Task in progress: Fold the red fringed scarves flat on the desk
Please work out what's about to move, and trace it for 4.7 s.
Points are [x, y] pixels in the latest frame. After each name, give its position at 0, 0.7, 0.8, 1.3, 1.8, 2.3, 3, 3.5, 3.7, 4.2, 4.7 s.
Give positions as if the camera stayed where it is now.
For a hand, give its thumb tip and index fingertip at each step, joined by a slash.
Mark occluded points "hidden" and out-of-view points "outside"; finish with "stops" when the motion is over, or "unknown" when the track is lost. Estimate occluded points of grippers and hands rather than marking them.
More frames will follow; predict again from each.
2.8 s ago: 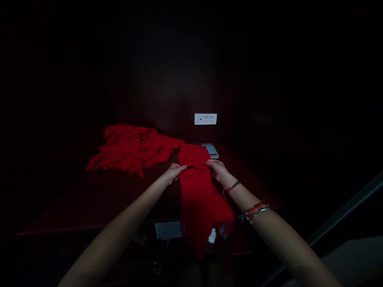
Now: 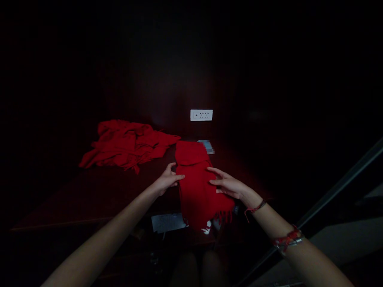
red fringed scarf: [197, 182] [201, 187] [204, 189] [201, 184] [199, 187] [195, 185] [195, 183] [196, 186] stops
left hand: [185, 175]/[178, 166] [187, 190]/[188, 175] [188, 184]/[189, 176] [186, 185]/[189, 179] [182, 168]/[180, 162] [178, 160]/[179, 155] [179, 170]/[178, 163] [179, 164]/[180, 159] [178, 163]/[181, 159] [167, 158]/[171, 159] [170, 154]/[172, 153]
right hand: [211, 182]/[207, 170] [224, 194]/[215, 172] [225, 188]/[216, 172] [225, 193]/[215, 174] [211, 163]/[209, 157] [205, 158]/[204, 154] [204, 167]/[202, 156] [200, 163]/[195, 155] [198, 162]/[192, 157] [199, 164]/[196, 165] [184, 170]/[180, 170]

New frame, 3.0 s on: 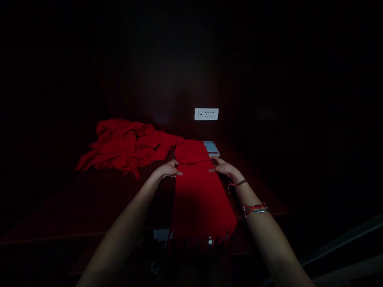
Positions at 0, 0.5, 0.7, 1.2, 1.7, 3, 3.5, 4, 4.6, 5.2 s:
red fringed scarf: [199, 190] [200, 193] [200, 193] [200, 195] [203, 193] [210, 195] stops
left hand: [182, 175]/[181, 167] [183, 168]/[183, 162] [181, 168]/[184, 163] [170, 162]/[174, 163] [173, 157]/[175, 155] [179, 161]/[177, 160] [175, 164]/[178, 162] [176, 153]/[181, 151] [184, 160]/[186, 157] [184, 160]/[187, 158]
right hand: [210, 172]/[207, 159] [205, 168]/[199, 159] [204, 167]/[197, 161] [204, 169]/[201, 171] [188, 175]/[184, 175] [193, 187]/[185, 187] [184, 192]/[184, 193] [191, 181]/[187, 167] [193, 168]/[196, 156] [190, 158]/[189, 154]

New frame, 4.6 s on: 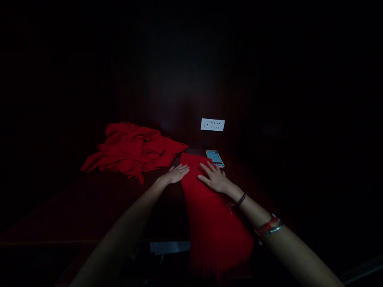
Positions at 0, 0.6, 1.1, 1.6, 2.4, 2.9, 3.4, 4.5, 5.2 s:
left hand: [189, 169]/[191, 165] [189, 168]/[191, 167] [189, 167]/[190, 165] [187, 167]/[188, 164] [196, 191]/[200, 176] [191, 183]/[193, 170] [190, 174]/[192, 167] [195, 195]/[201, 190] [187, 210]/[190, 214]
right hand: [200, 178]/[202, 166] [196, 167]/[194, 163] [196, 169]/[194, 163] [194, 168]/[196, 161] [214, 201]/[217, 183] [206, 183]/[211, 172] [215, 164]/[219, 166] [228, 194]/[229, 188] [229, 200]/[223, 190]

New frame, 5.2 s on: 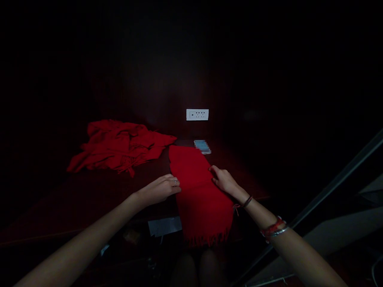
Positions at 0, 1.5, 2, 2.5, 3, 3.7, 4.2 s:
left hand: [176, 191]/[179, 194] [180, 158]/[176, 159] [174, 157]/[170, 153] [182, 166]/[174, 164] [178, 164]/[178, 156] [172, 157]/[175, 156] [176, 156]/[178, 153]
right hand: [214, 179]/[209, 171] [200, 161]/[199, 154] [202, 160]/[204, 157] [208, 166]/[207, 160] [185, 170]/[186, 161] [191, 150]/[192, 150] [186, 151]/[186, 146]

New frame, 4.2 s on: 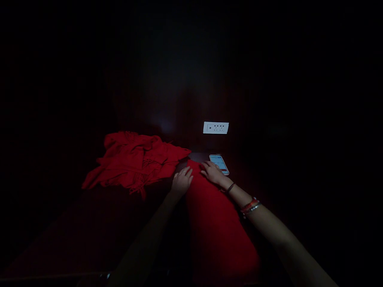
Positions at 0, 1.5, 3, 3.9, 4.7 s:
red fringed scarf: [214, 214] [213, 218] [253, 202] [249, 198] [249, 196]
left hand: [190, 177]/[192, 172] [193, 175]/[195, 166] [229, 163]/[221, 150] [224, 158]/[215, 147] [229, 158]/[223, 153]
right hand: [201, 172]/[201, 165] [224, 188]/[223, 183] [238, 177]/[247, 170] [234, 175]/[242, 168] [234, 175]/[242, 168]

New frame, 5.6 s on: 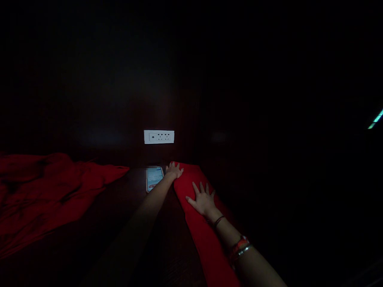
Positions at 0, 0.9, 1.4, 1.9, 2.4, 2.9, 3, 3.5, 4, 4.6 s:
red fringed scarf: [202, 212] [202, 212] [202, 212] [202, 212] [210, 220] [209, 220] [210, 222] [211, 223] [209, 225] [212, 228]
left hand: [184, 169]/[179, 165] [190, 172]/[187, 165] [181, 196]/[184, 185] [182, 231]/[188, 215] [187, 244]/[200, 238] [192, 245]/[198, 239] [193, 247]/[196, 243] [201, 255]/[202, 254] [204, 263]/[209, 263] [197, 244]/[202, 252]
right hand: [186, 197]/[194, 183] [187, 198]/[194, 183] [187, 218]/[194, 197] [197, 232]/[204, 212] [212, 268]/[214, 262] [209, 263]/[207, 265] [207, 272]/[206, 263] [218, 281]/[213, 274] [225, 286]/[219, 286] outside

